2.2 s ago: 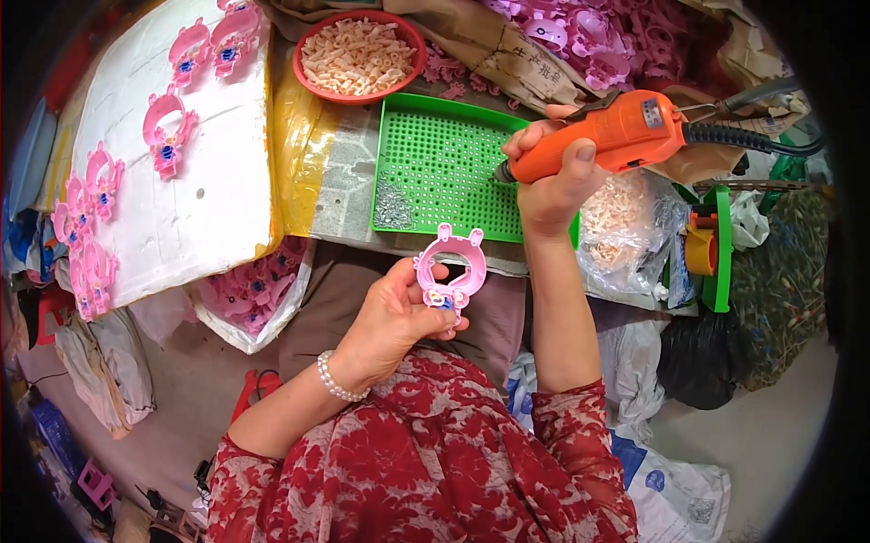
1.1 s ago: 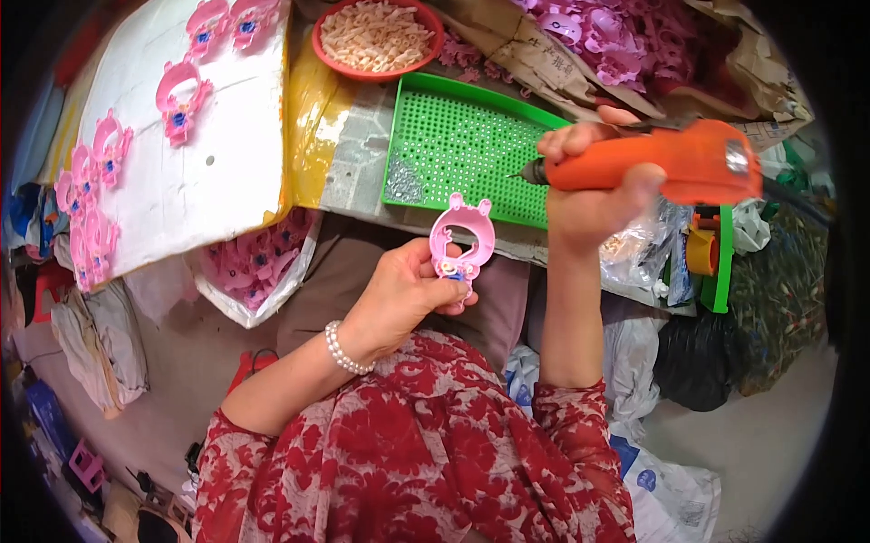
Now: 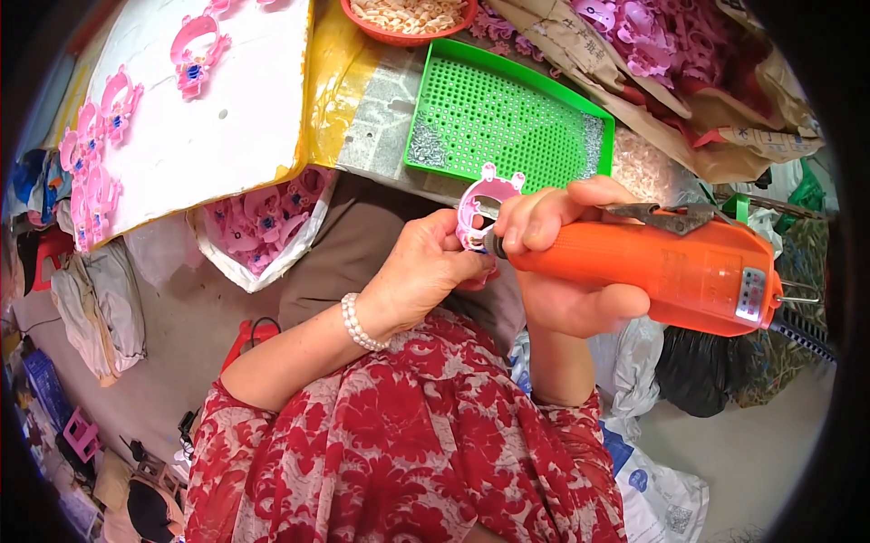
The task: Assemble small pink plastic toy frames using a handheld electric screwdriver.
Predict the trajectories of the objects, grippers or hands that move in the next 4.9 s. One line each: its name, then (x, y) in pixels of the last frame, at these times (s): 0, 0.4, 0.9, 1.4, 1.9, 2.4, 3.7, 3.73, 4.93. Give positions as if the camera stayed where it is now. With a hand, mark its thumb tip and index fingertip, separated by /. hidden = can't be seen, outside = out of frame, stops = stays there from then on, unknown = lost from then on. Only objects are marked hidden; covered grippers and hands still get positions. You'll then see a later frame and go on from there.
orange electric screwdriver: (646, 263) (618, 279) (620, 284) (625, 269) (664, 255) (677, 211) (682, 56) (681, 54) (653, 27)
pink plastic toy frame: (485, 210) (476, 209) (484, 214) (486, 218) (480, 227) (483, 233) (483, 228) stops
left hand: (494, 257)/(493, 234) (492, 251)/(483, 239) (498, 261)/(493, 241) (497, 262)/(492, 239) (477, 266)/(479, 229) (480, 265)/(486, 231) (479, 266)/(489, 224) (481, 265)/(490, 222) (472, 254)/(491, 213)
right hand: (655, 329)/(584, 178) (627, 340)/(559, 201) (636, 343)/(569, 207) (647, 336)/(580, 187) (708, 339)/(660, 174) (716, 271)/(650, 141) (649, 65)/(665, 60) (654, 76)/(676, 73) (476, 267)/(484, 247)

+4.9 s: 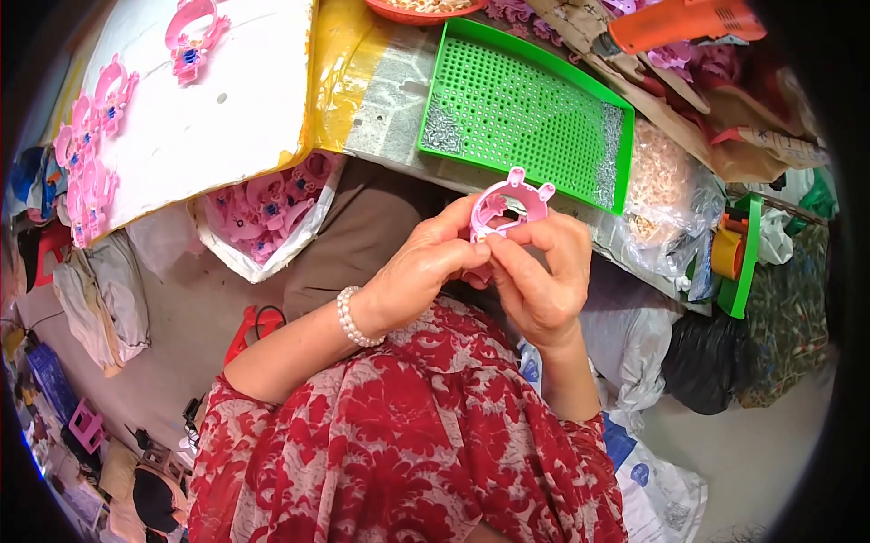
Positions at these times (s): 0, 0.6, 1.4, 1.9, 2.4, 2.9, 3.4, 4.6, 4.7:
pink plastic toy frame: (507, 217) (508, 257) (488, 302) (481, 305) (484, 304) (495, 307) (516, 293) (501, 254) (501, 252)
left hand: (489, 247)/(507, 203) (480, 251)/(510, 244) (465, 274)/(491, 258) (465, 281)/(494, 272) (472, 287)/(494, 279) (487, 278)/(505, 275) (502, 276)/(513, 244) (489, 265)/(493, 221) (489, 270)/(490, 221)
right hand: (491, 260)/(502, 240) (537, 255)/(522, 227) (505, 300)/(505, 274) (500, 301)/(510, 279) (503, 299)/(509, 281) (510, 308)/(518, 290) (507, 293)/(510, 279) (474, 293)/(543, 228) (477, 287)/(538, 225)

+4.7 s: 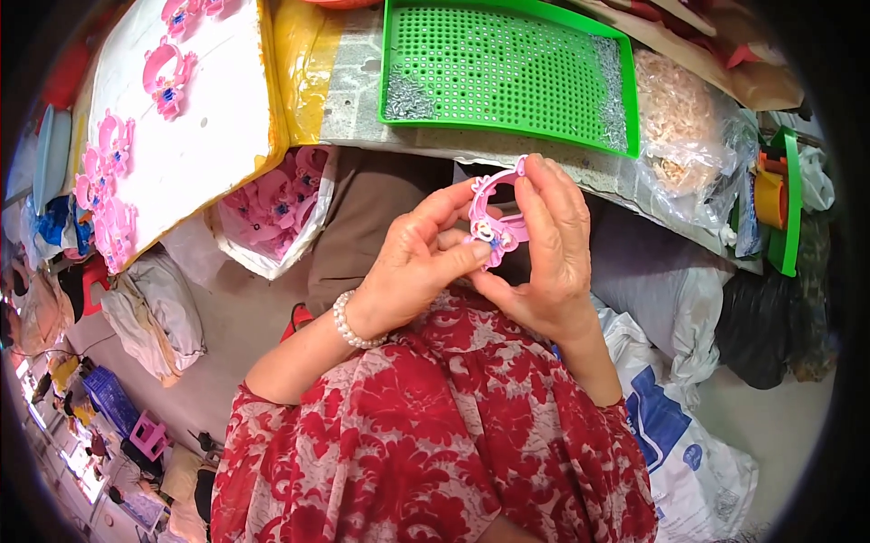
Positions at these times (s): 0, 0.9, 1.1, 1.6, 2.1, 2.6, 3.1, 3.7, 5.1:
orange electric screwdriver: hidden hidden hidden hidden hidden hidden (750, 138) (669, 322) (603, 289)
pink plastic toy frame: (498, 217) (489, 215) (489, 215) (500, 211) (476, 206) (466, 176) (483, 183) (491, 185) (491, 190)
left hand: (485, 238)/(487, 185) (487, 239)/(478, 184) (485, 241)/(481, 188) (482, 234)/(482, 181) (455, 222)/(465, 173) (429, 205)/(438, 137) (458, 221)/(445, 150) (471, 219)/(467, 162) (479, 228)/(478, 172)
right hand: (482, 259)/(525, 179) (483, 251)/(504, 178) (483, 252)/(505, 182) (467, 271)/(517, 183) (637, 30)/outside unknown

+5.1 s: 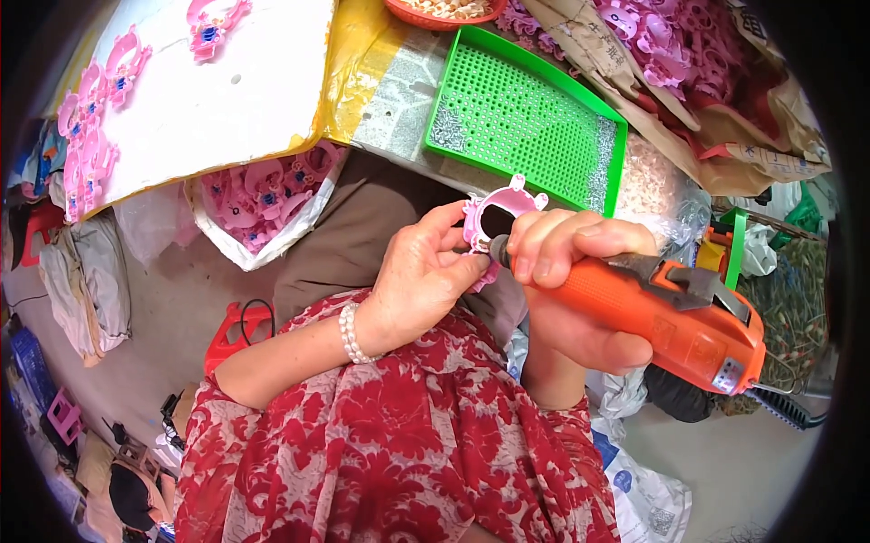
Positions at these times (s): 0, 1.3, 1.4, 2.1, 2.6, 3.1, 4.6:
orange electric screwdriver: (639, 305) (699, 120) (701, 122) (696, 160) (688, 190) (678, 190) (675, 206)
pink plastic toy frame: (500, 227) (485, 199) (490, 200) (450, 215) (358, 218) hidden hidden
pink plastic toy frame: (215, 23) (215, 23) (215, 23) (215, 23) (215, 23) (215, 23) (229, 7)
left hand: (485, 257)/(489, 209) (459, 228)/(459, 176) (458, 224)/(461, 173) (424, 222)/(441, 180) (323, 223)/(335, 204) (282, 185)/(264, 151) (235, 24)/(207, 48)
right hand: (648, 380)/(598, 236) (665, 106)/(675, 92) (667, 107)/(677, 94) (656, 149)/(666, 123) (655, 183)/(665, 148) (646, 184)/(656, 146) (633, 206)/(646, 165)

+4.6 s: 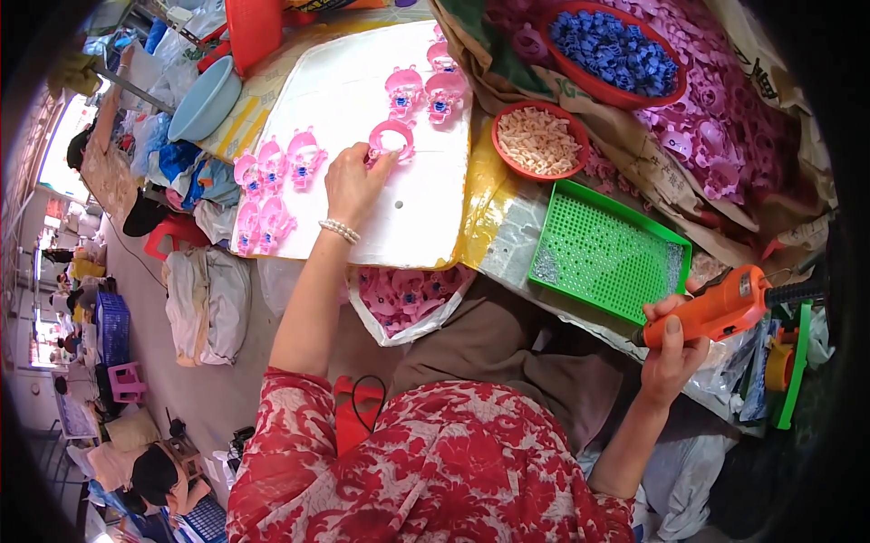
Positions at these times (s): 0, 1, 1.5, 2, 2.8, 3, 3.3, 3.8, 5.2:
orange electric screwdriver: (707, 311) (729, 289) (732, 246) (710, 229) (706, 231) (714, 236) (733, 266) (694, 354) (693, 250)
pink plastic toy frame: (390, 144) (395, 153) (545, 315) (575, 324) (578, 324) (581, 320) (578, 307) (582, 311) (582, 343)
left hand: (394, 157)/(372, 168) (405, 163)/(399, 146) (543, 329)/(556, 314) (567, 354)/(577, 325) (569, 351)/(578, 324) (573, 348)/(579, 318) (574, 336)/(573, 307) (575, 340)/(577, 312) (569, 369)/(577, 341)
right hand: (673, 317)/(691, 280) (684, 300)/(705, 267) (691, 260)/(699, 223) (693, 223)/(683, 204) (695, 221)/(684, 206) (704, 225)/(690, 204) (740, 267)/(703, 212) (713, 421)/(681, 289) (691, 252)/(661, 218)

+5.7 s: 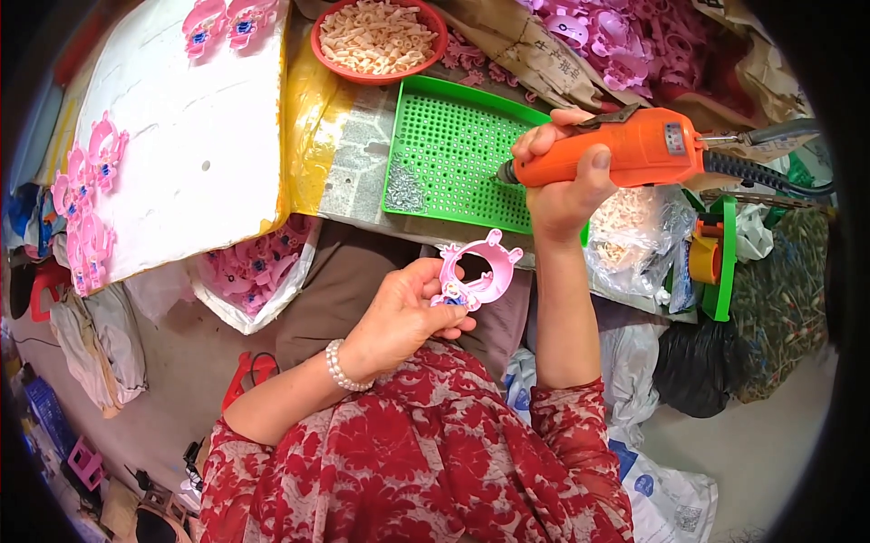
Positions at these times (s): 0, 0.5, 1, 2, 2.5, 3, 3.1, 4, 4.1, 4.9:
orange electric screwdriver: (609, 152) (667, 277) (616, 317) (631, 315) (632, 302) (630, 295) (634, 298) (630, 274) stops
pink plastic toy frame: (477, 273) (476, 266) (468, 269) (457, 261) (366, 291) hidden hidden hidden hidden hidden
left hand: (467, 307)/(468, 276) (469, 299)/(472, 269) (469, 302)/(473, 280) (457, 297)/(457, 270) (368, 324)/(369, 299) (264, 232)/(271, 224) (266, 239)/(254, 225) (93, 156)/(86, 162) (100, 146)/(87, 164) (127, 158)/(108, 173)
right hand: (601, 149)/(561, 113) (705, 354)/(653, 193) (639, 384)/(565, 246) (661, 374)/(596, 239) (661, 353)/(603, 225) (651, 332)/(596, 222) (653, 339)/(602, 227) (634, 303)/(588, 213) (630, 300)/(587, 214) (628, 291)/(587, 208)

